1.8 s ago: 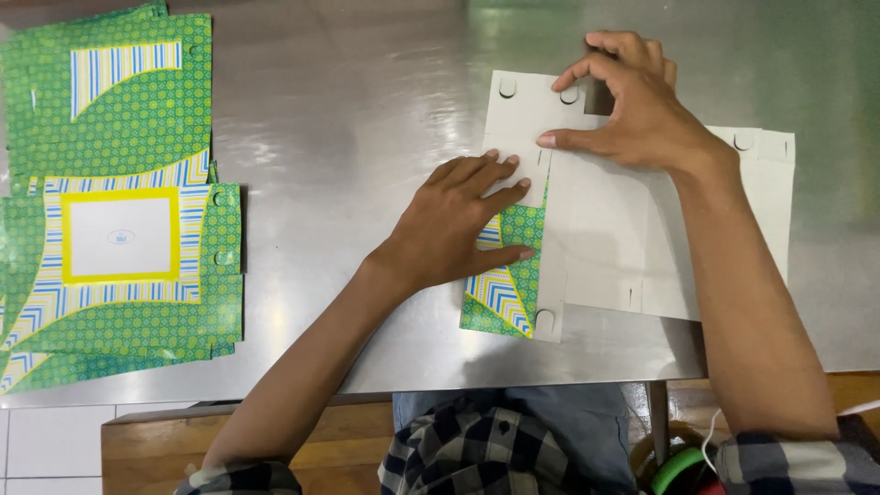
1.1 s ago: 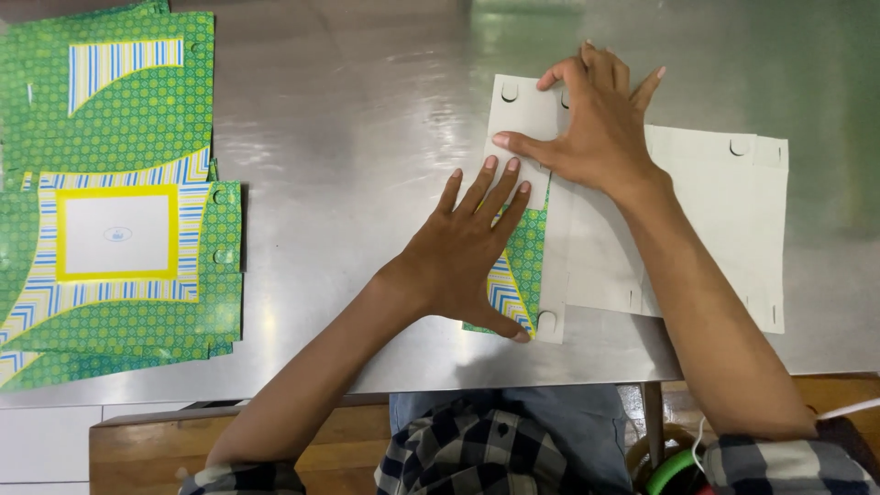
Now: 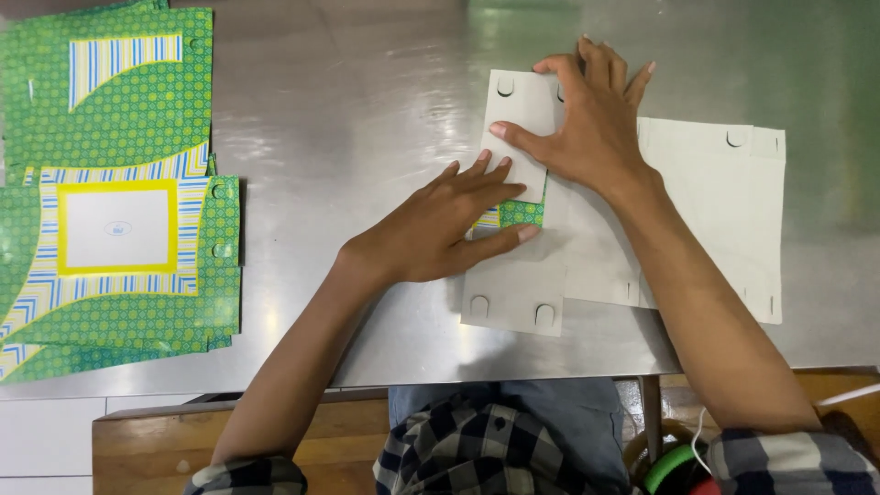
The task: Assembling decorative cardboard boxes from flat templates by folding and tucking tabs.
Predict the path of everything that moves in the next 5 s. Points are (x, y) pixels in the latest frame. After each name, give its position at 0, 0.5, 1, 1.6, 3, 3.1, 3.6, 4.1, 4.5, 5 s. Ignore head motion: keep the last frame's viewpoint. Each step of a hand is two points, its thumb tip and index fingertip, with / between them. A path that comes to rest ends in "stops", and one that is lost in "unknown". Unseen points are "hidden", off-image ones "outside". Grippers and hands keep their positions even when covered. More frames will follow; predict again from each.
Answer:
green patterned cardboard box template with white inside: (602, 209) (603, 206) (601, 192) (603, 191) (603, 193) (602, 193) (600, 191) (601, 191) (598, 192) (570, 163)
left hand: (525, 236)/(526, 198) (513, 208)/(513, 137) (516, 202)/(508, 128) (515, 205)/(510, 130) (516, 206)/(509, 130) (517, 205)/(509, 130) (516, 204)/(508, 130) (464, 163)/(496, 130) (470, 148)/(485, 126) (443, 116)/(363, 55)
right hand: (496, 134)/(537, 75) (538, 182)/(530, 96) (524, 244)/(516, 111) (480, 243)/(514, 100) (519, 242)/(538, 100) (521, 242)/(539, 100) (469, 244)/(500, 110) (537, 229)/(536, 192) (517, 233)/(502, 220) (500, 268)/(486, 293)

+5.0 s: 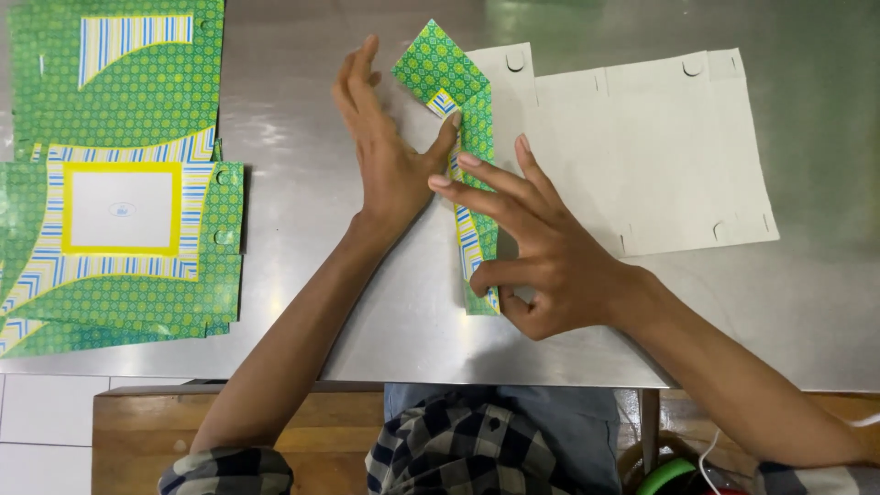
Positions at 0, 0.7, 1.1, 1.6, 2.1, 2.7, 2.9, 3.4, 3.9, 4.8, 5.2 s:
green patterned cardboard box template with white inside: (584, 168) (572, 175) (478, 156) (542, 167) (537, 170) (538, 171) (537, 172) (540, 168) (543, 170) (536, 160) (538, 162)
left hand: (457, 112)/(378, 44) (428, 159)/(438, 147) (343, 67)/(380, 42) (495, 168)/(501, 125) (523, 214)/(514, 120) (530, 308)/(502, 219) (532, 285)/(509, 198) (539, 196)/(503, 97) (553, 325)/(526, 217) (619, 198)/(588, 105) (596, 183)/(581, 104)
right hand: (505, 272)/(489, 297) (500, 230)/(453, 220) (513, 203)/(491, 185) (653, 75)/(637, 44) (514, 178)/(511, 118) (516, 177)/(511, 120) (515, 177)/(512, 118) (514, 177)/(512, 115) (520, 172)/(516, 119) (692, 76)/(677, 79) (641, 91)/(629, 93)

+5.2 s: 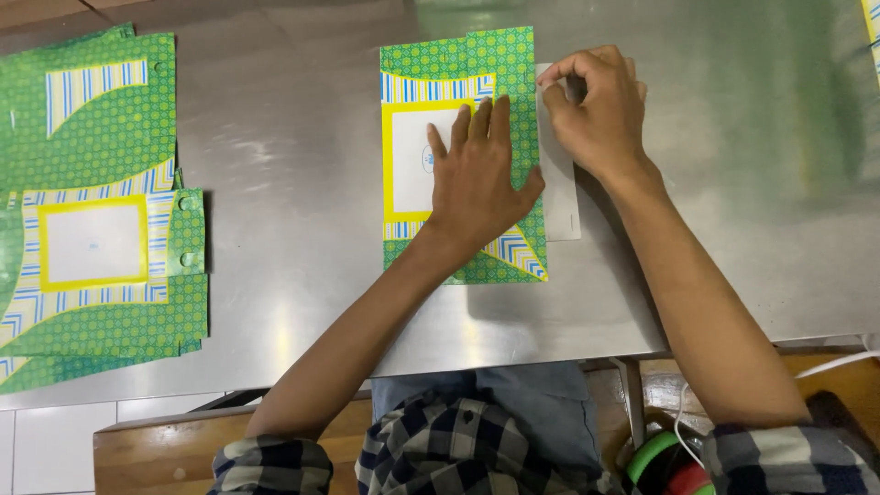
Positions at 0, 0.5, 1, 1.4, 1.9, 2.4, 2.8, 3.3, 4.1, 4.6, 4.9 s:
green patterned cardboard box template with white inside: (470, 157) (462, 157) (457, 163) (438, 167) (393, 161) (395, 163) (399, 163) (399, 161) (403, 161) (390, 171) (379, 179)
left hand: (527, 170)/(501, 99) (540, 181)/(502, 90) (473, 143)/(501, 111) (377, 82)/(376, 34) (274, 139)/(192, 65) (481, 138)/(451, 79) (490, 147)/(469, 97) (491, 141)/(461, 63) (529, 216)/(533, 134) (521, 206)/(520, 124) (517, 210)/(526, 134)
right hand: (551, 81)/(541, 83) (547, 102)/(550, 71) (539, 104)/(541, 62) (466, 150)/(498, 67) (469, 145)/(478, 89) (486, 129)/(488, 85) (544, 97)/(555, 77) (546, 64)/(555, 58) (549, 79)/(549, 64) (531, 93)/(526, 92) (529, 102)/(527, 110)

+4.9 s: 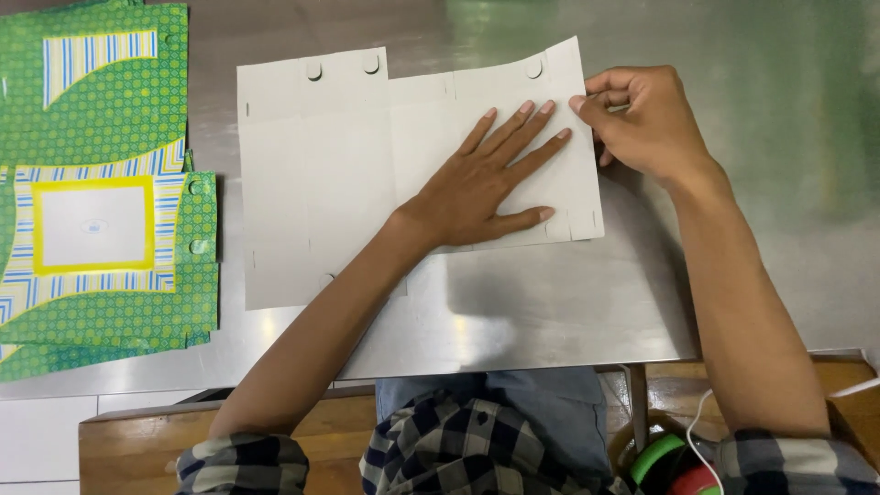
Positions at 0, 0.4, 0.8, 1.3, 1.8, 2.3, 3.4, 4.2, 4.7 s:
green patterned cardboard box template with white inside: (410, 172) (412, 170) (407, 171) (489, 149) (460, 171) (457, 171) stops
left hand: (552, 211)/(568, 134) (550, 211)/(557, 125) (551, 214)/(546, 118) (526, 182)/(515, 88) (418, 57)/(435, 13) (547, 211)/(523, 95) (543, 232)/(521, 97) stops
right hand: (573, 100)/(569, 108) (573, 98)/(573, 116) (557, 110)/(567, 99) (653, 47)/(657, 45) (523, 134)/(512, 127) (534, 128)/(544, 70) (519, 159)/(554, 99) (519, 156)/(557, 103) (536, 215)/(556, 146)

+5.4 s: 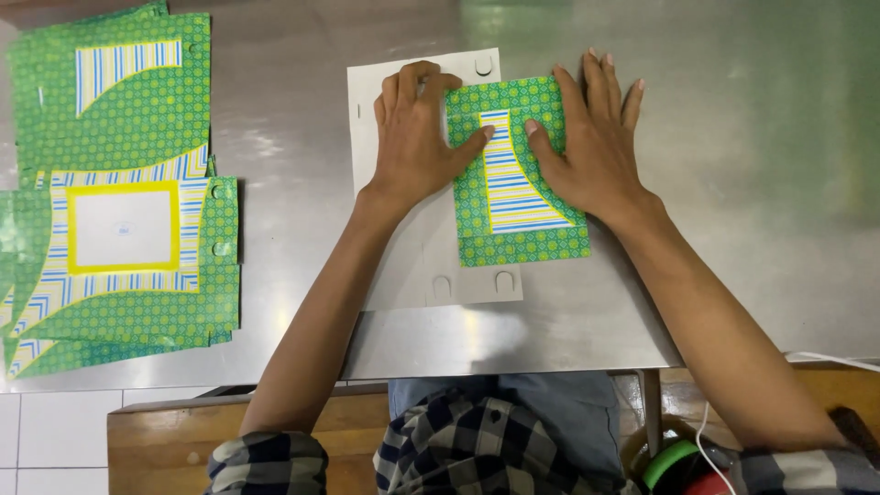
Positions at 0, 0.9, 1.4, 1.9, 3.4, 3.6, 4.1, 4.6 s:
green patterned cardboard box template with white inside: (465, 176) (457, 191) (488, 195) (473, 148) (414, 171) stops
left hand: (489, 128)/(459, 81) (465, 52)/(487, 64) (433, 69)/(468, 79) (219, 213)/(340, 206) (477, 148)/(472, 54) (424, 106)/(425, 35) (495, 175)/(485, 104) (501, 177)/(494, 107)
right hand: (532, 123)/(556, 67) (554, 161)/(485, 146) (611, 122)/(627, 158) (709, 45)/(759, 26) (514, 168)/(507, 112) (491, 188)/(483, 144) (497, 194)/(486, 146) (520, 240)/(510, 185)

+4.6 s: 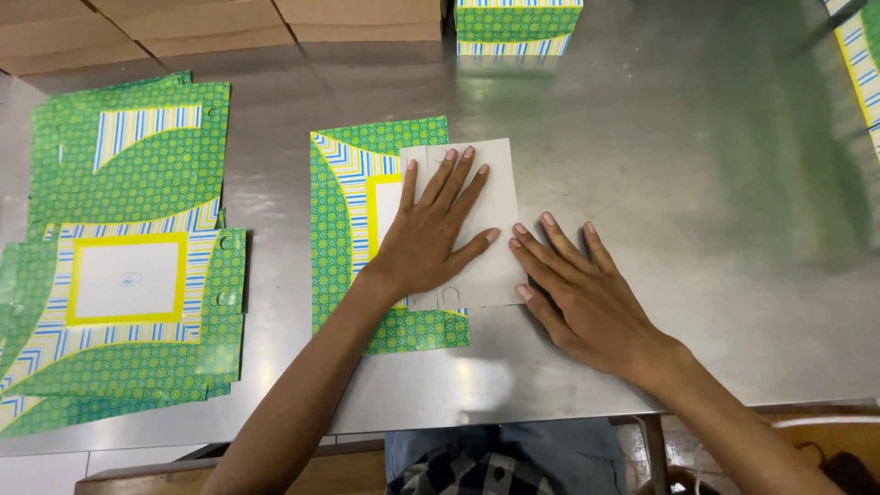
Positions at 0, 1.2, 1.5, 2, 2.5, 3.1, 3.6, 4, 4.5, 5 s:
green patterned cardboard box template with white inside: (413, 231) (413, 234) (414, 234) (414, 235) (412, 236) (414, 233) (417, 233) (419, 231) (423, 232) (485, 227)
left hand: (500, 232)/(490, 170) (501, 232)/(488, 169) (500, 233)/(490, 169) (501, 233)/(488, 169) (500, 234)/(489, 171) (496, 232)/(486, 169) (424, 180)/(395, 141) (428, 196)/(409, 146) (420, 154)/(471, 140) (433, 175)/(473, 168)
right hand: (520, 291)/(508, 240) (507, 323)/(513, 253) (489, 255)/(512, 189) (492, 284)/(510, 215) (496, 293)/(519, 226) (477, 215)/(501, 159) (519, 189)/(512, 163) (528, 179)/(519, 168) (547, 198)/(510, 151) (597, 175)/(635, 164)

